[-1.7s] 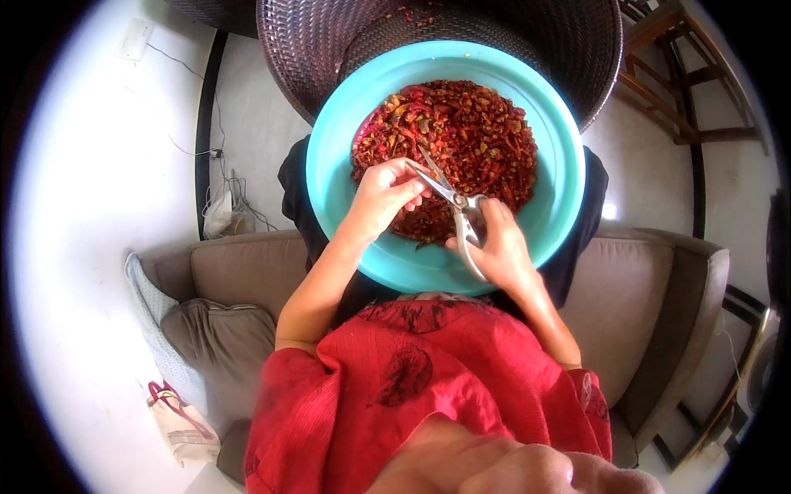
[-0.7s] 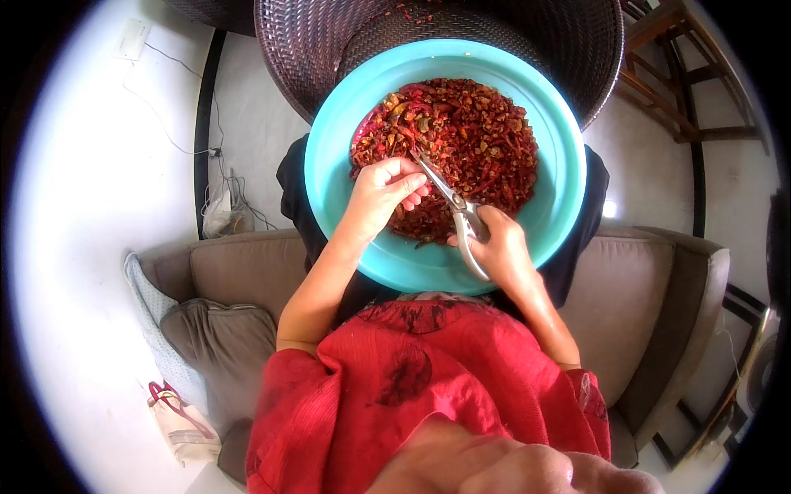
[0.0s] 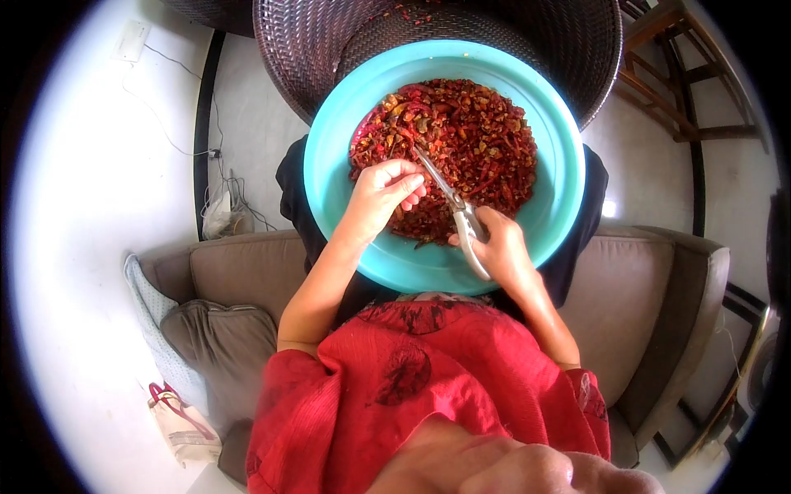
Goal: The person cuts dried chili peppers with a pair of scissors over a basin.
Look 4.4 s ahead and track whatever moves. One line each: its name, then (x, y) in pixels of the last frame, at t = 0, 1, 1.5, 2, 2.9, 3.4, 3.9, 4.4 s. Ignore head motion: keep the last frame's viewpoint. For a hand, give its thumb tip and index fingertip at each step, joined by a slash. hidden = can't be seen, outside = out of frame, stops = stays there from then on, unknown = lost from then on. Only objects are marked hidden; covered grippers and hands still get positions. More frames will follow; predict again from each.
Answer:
metal scissors with grey-white handles: (456, 205) (454, 205) (455, 206) (454, 204) (532, 197) (473, 197) (467, 196) (461, 196)
handful of dried red-orange chilies: hidden hidden hidden hidden hidden (433, 146) (424, 154) (418, 153)
left hand: (418, 177)/(424, 178) (423, 184)/(430, 183) (417, 171)/(422, 177) (420, 176)/(426, 178) (473, 200)/(471, 198) (429, 156)/(433, 146) (430, 169)/(437, 160) (422, 169)/(429, 161)
right hand: (452, 239)/(475, 228) (447, 244)/(472, 220) (448, 245)/(471, 221) (449, 241)/(472, 221) (503, 223)/(512, 219) (463, 238)/(481, 210) (458, 234)/(478, 205) (453, 235)/(477, 218)

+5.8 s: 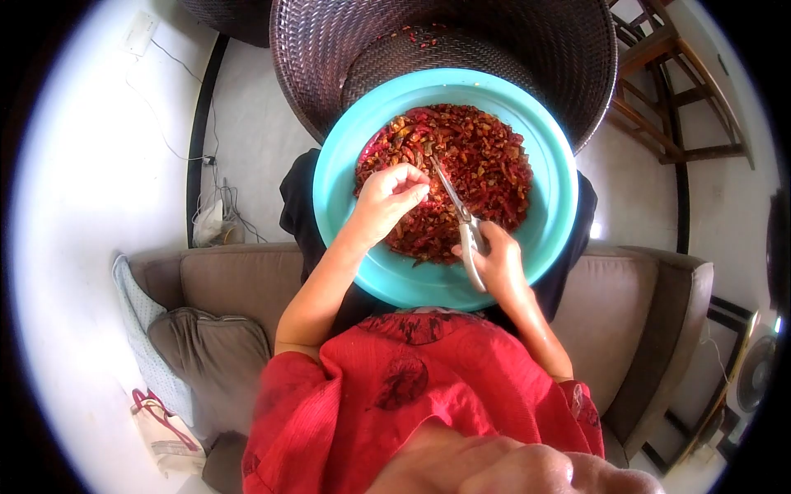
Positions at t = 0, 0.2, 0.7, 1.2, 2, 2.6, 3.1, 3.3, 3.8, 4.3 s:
right hand: (455, 249)/(475, 234) (454, 250)/(472, 239) (454, 255)/(475, 237) (445, 258)/(466, 243) (446, 265)/(467, 247) (447, 254)/(468, 235) (449, 253)/(468, 240) stops

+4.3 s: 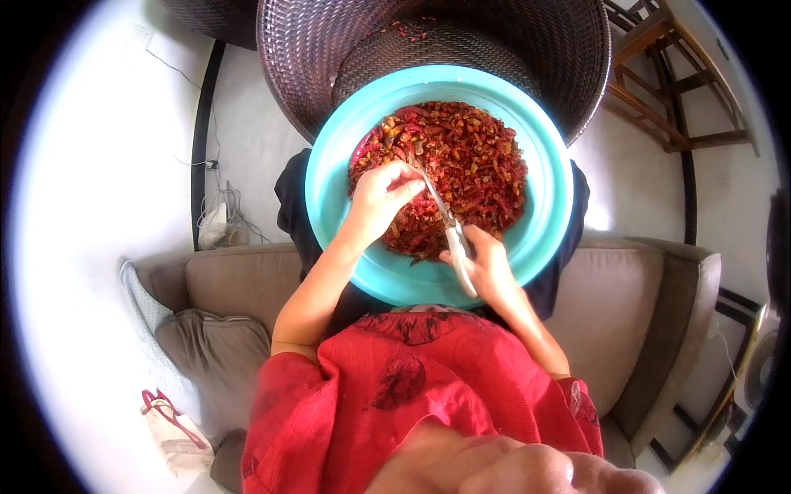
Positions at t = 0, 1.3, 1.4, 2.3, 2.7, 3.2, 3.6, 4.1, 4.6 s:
left hand: (421, 185)/(421, 183) (419, 177)/(423, 162) (423, 177)/(426, 165) (420, 183)/(418, 178) (416, 183)/(423, 178) (435, 189)/(430, 165) (423, 183)/(420, 172) (421, 178)/(426, 169) (423, 181)/(422, 177)
right hand: (440, 256)/(460, 243) (443, 253)/(462, 227) (441, 251)/(460, 227) (440, 253)/(455, 239) (438, 254)/(462, 227) (446, 244)/(463, 230) (443, 246)/(459, 236) (442, 250)/(463, 223) (442, 248)/(461, 232)

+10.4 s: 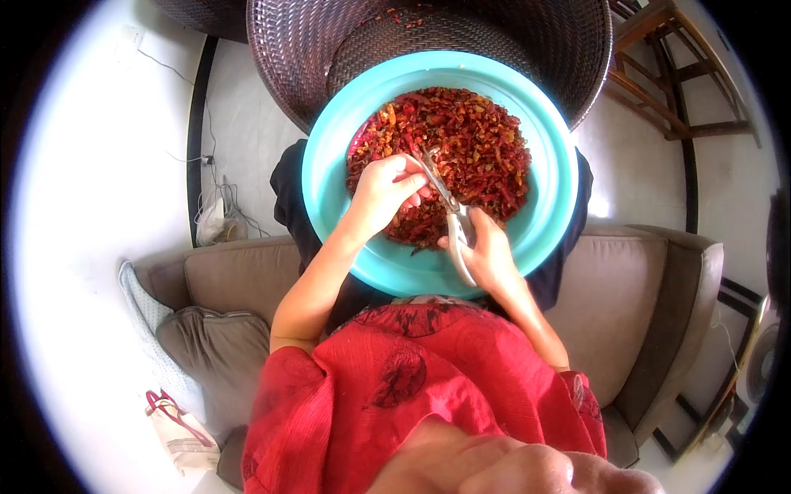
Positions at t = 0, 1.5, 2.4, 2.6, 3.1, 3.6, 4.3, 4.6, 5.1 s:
long crimson dried chilies: (357, 133) (357, 133) (357, 133) (357, 133) hidden hidden (418, 166) (418, 167) (426, 175)
left hand: (425, 177)/(427, 178) (418, 169)/(426, 167) (419, 168)/(422, 172) (422, 173)/(424, 175) (367, 164)/(356, 147) (383, 179)/(377, 165) (423, 176)/(424, 173) (422, 178)/(421, 173) (425, 183)/(424, 178)

